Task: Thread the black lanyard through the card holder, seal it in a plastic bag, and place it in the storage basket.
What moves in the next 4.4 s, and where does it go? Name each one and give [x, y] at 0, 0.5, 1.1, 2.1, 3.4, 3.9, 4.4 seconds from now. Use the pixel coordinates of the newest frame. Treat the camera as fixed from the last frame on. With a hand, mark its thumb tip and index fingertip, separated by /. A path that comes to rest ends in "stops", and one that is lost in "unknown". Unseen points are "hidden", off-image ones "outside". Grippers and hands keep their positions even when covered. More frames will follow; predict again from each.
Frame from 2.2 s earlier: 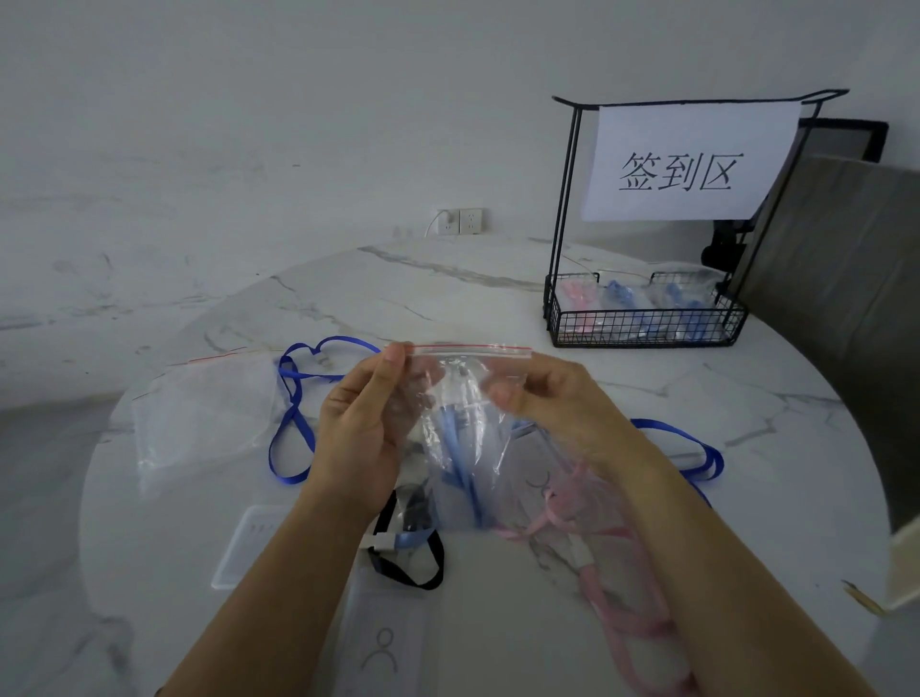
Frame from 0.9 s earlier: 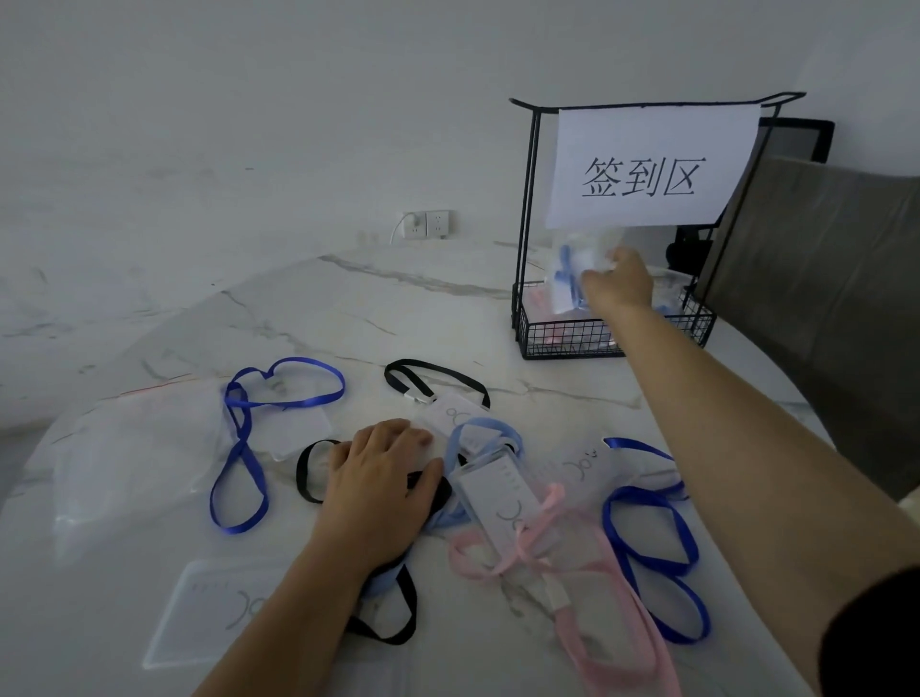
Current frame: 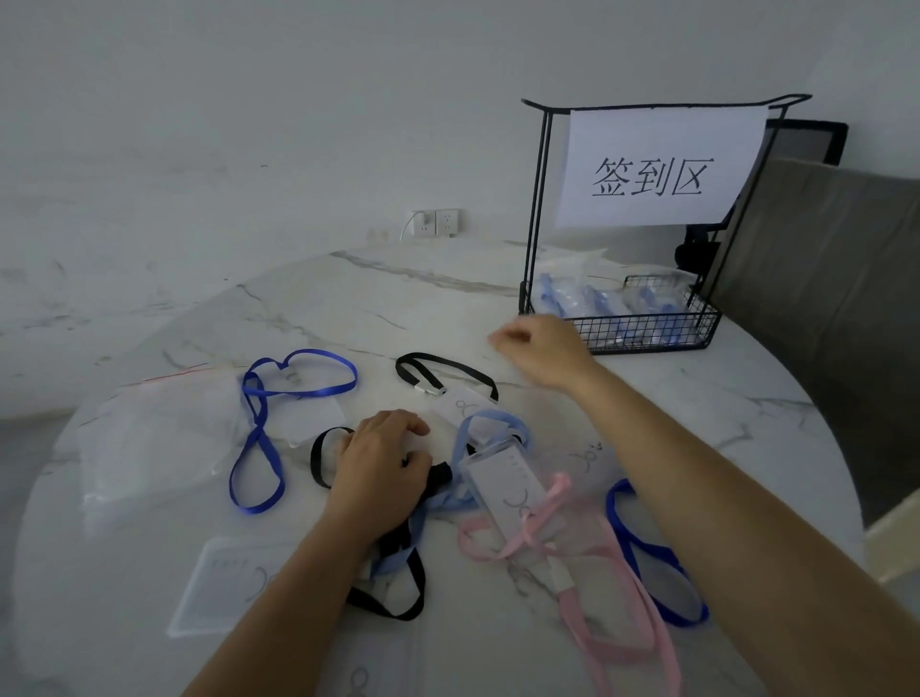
card holder with black lanyard: [460, 402] [462, 403] [440, 398] [420, 455] [329, 384] [434, 452] [368, 371]
left hand: [413, 451]/[426, 430] [387, 425]/[396, 410] [391, 386]/[385, 381] [406, 394]/[427, 396] [342, 375]/[314, 373] [422, 421]/[444, 412] [358, 383]/[342, 373]
right hand: [488, 337]/[495, 338] [521, 353]/[518, 354] [466, 379]/[468, 366] [496, 351]/[479, 368] [428, 421]/[448, 471] [505, 342]/[505, 374] [435, 441]/[435, 453]

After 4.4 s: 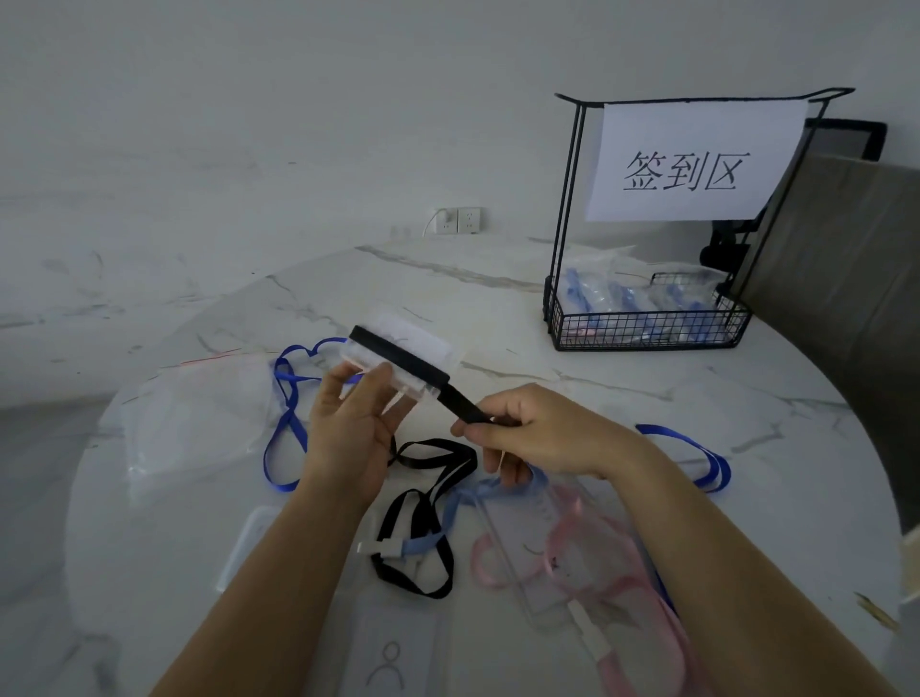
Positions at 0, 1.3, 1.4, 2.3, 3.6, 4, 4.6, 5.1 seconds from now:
card holder with black lanyard: [401, 355] [383, 342] [367, 341] [450, 421] [480, 403] [491, 392] [487, 374] [454, 410]
clear zip bag with red strip: [198, 410] [198, 410] [198, 410] [198, 410] [349, 389] [348, 386] [333, 371] [372, 370]
left hand: [388, 370]/[373, 360] [371, 357]/[361, 344] [358, 360]/[341, 346] [404, 382]/[421, 367] [298, 374]/[323, 352] [368, 414]/[367, 416] [340, 392]/[345, 396] [365, 398]/[361, 377]
right hand: [462, 427]/[461, 439] [443, 412]/[440, 430] [459, 412]/[461, 436] [463, 396]/[471, 346] [499, 380]/[516, 364] [510, 373]/[528, 358] [512, 359]/[530, 342] [477, 389]/[487, 372]

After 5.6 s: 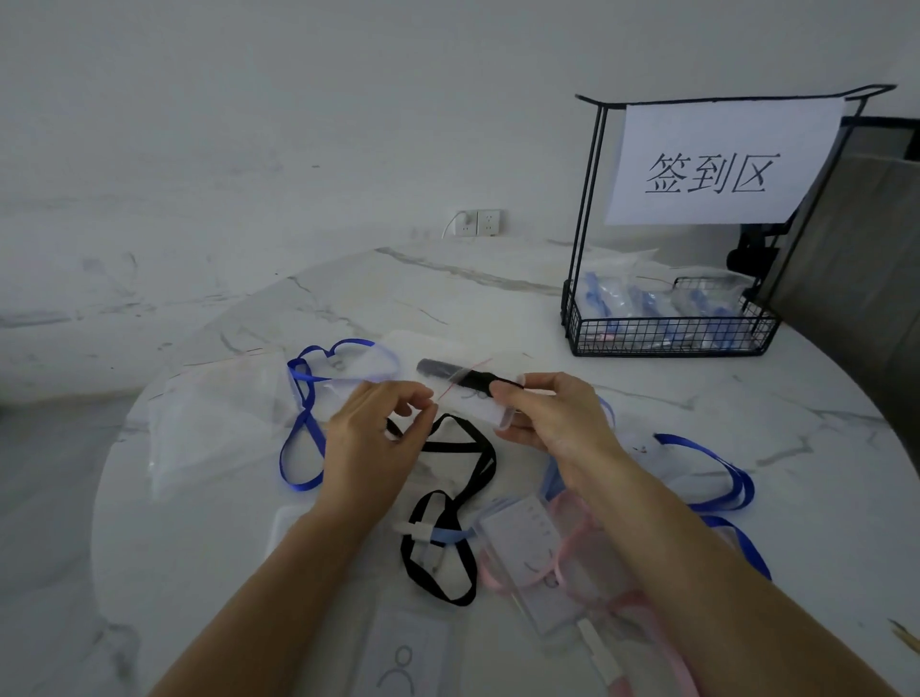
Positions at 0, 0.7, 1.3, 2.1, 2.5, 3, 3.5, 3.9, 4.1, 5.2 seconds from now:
card holder with black lanyard: [470, 389] [462, 410] [450, 442] [451, 450] [467, 431] [474, 457] [469, 453] [465, 453] [460, 456] [477, 480]
clear zip bag with red strip: [417, 375] [428, 429] [442, 453] [448, 438] [451, 403] [461, 432] [454, 430] [453, 430] [449, 433] [463, 458]
left hand: [427, 409]/[427, 400] [455, 347]/[452, 358] [450, 369]/[458, 370] [420, 338]/[426, 359] [389, 322]/[404, 331] [413, 349]/[429, 349] [403, 344]/[416, 349] [418, 349]/[421, 344] [413, 353]/[413, 348] [454, 366]/[463, 363]
right hand: [491, 384]/[512, 380] [494, 389]/[493, 359] [469, 408]/[479, 387] [494, 352]/[458, 360] [482, 385]/[469, 387] [505, 358]/[498, 363] [500, 361]/[495, 364] [502, 359]/[495, 364] [495, 364]/[489, 370] [481, 381]/[481, 377]

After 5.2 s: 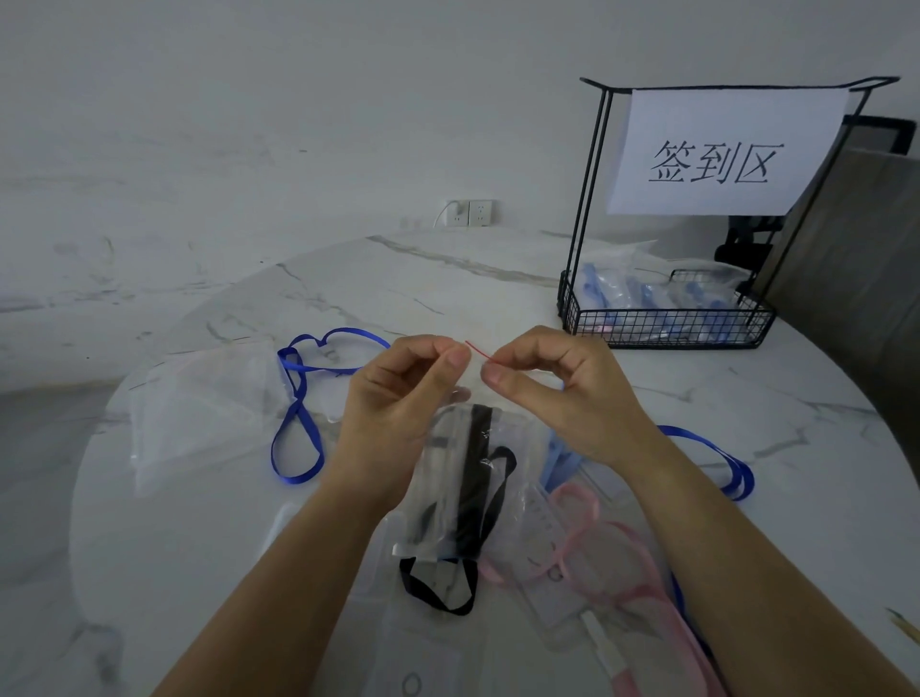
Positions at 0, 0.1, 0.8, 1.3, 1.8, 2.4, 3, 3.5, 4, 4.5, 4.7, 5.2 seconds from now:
left hand: [458, 356]/[465, 354] [458, 356]/[465, 354] [462, 356]/[465, 352] [467, 366]/[453, 336] [461, 361]/[448, 333] [448, 351]/[429, 328] [453, 358]/[436, 330] [459, 360]/[443, 335] [460, 356]/[448, 339] [465, 361]/[454, 339] [446, 347]/[455, 349] [456, 349]/[469, 355]
right hand: [484, 373]/[484, 368] [487, 374]/[485, 371] [489, 372]/[488, 370] [494, 371]/[492, 367] [490, 372]/[487, 368] [512, 355]/[512, 355] [509, 359]/[505, 354] [497, 362]/[498, 358] [496, 365]/[493, 359] [490, 368]/[489, 369] stops

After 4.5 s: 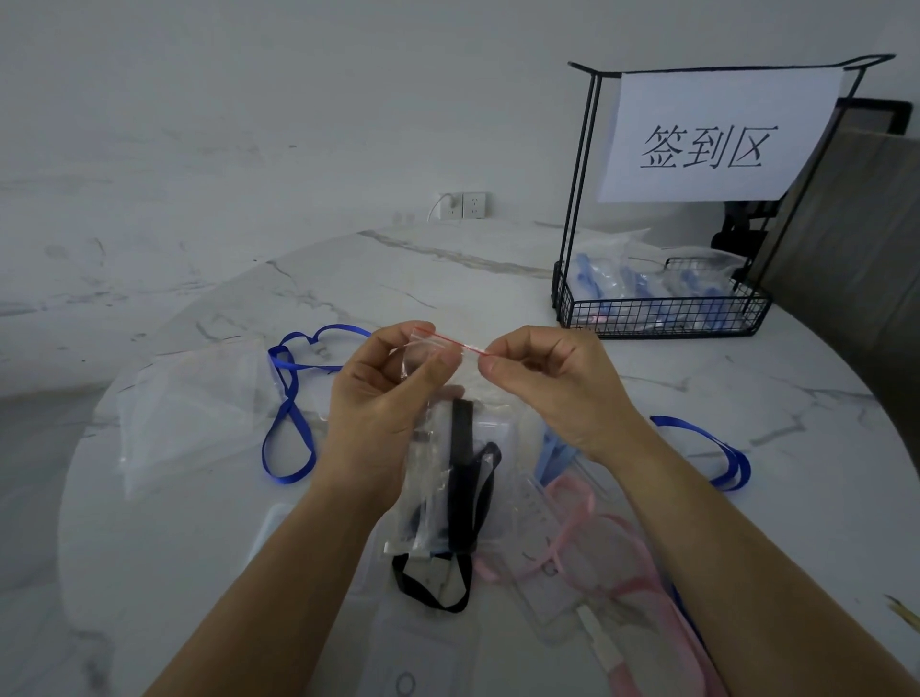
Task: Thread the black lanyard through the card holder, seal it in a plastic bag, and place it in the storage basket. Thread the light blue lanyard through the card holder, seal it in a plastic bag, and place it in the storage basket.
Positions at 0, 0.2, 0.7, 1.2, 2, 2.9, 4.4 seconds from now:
card holder with black lanyard: [470, 471] [470, 471] [475, 470] [472, 456] [479, 366] [712, 268] [652, 291]
clear zip bag with red strip: [460, 447] [460, 446] [465, 448] [465, 429] [481, 337] [722, 255] [653, 275]
left hand: [452, 356]/[440, 333] [432, 341]/[442, 344] [442, 344]/[456, 349] [422, 334]/[433, 340] [362, 337]/[396, 334] [531, 354]/[532, 345] [490, 343]/[499, 348]
right hand: [479, 362]/[477, 363] [478, 365]/[476, 363] [473, 363]/[475, 365] [496, 355]/[496, 345] [491, 358]/[502, 369] [715, 259]/[714, 254] [600, 411]/[560, 391]

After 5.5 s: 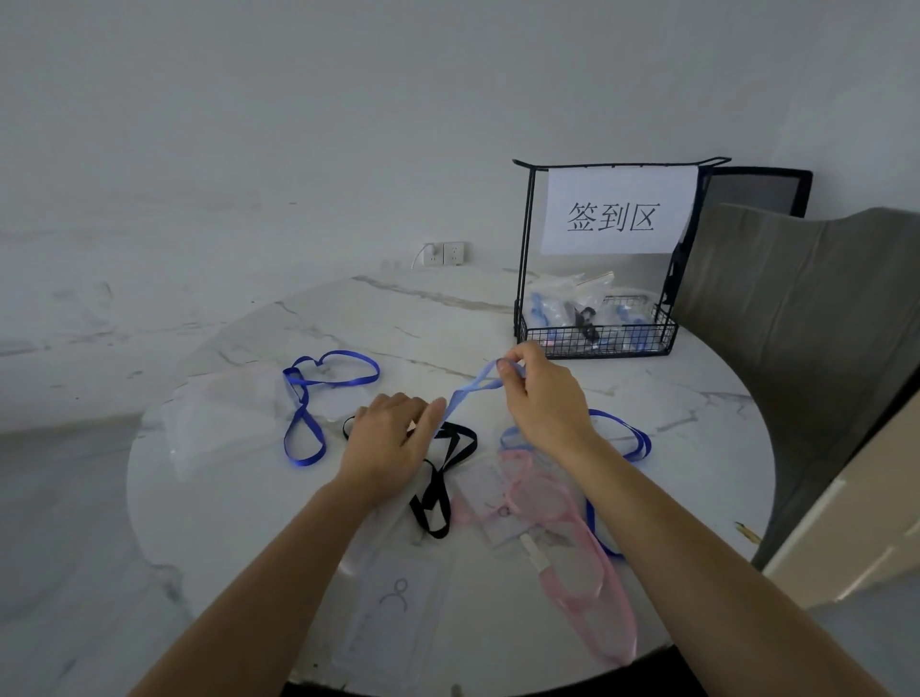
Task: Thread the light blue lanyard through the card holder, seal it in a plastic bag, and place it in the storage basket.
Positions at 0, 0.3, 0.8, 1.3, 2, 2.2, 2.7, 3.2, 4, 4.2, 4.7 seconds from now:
card holder with light blue lanyard: [369, 532] [381, 509] [372, 468] [388, 446] [413, 432] [458, 435] [413, 368] [401, 367] [464, 419] [469, 415] [381, 365]
left hand: [436, 400]/[426, 434] [431, 403]/[397, 445] [392, 347]/[389, 385] [395, 333]/[388, 355] [440, 374]/[438, 405] [442, 411]/[460, 400] [393, 374]/[397, 364] [393, 368]/[369, 349] [453, 411]/[470, 370] [452, 412]/[465, 370] [374, 367]/[355, 353]
right hand: [504, 360]/[508, 364] [521, 346]/[525, 352] [568, 338]/[588, 362] [459, 367]/[451, 408] [489, 367]/[501, 373] [502, 363]/[512, 369] [445, 400]/[439, 419] [443, 410]/[439, 423] [517, 333]/[497, 329] [501, 347]/[487, 347] [435, 412]/[422, 430]

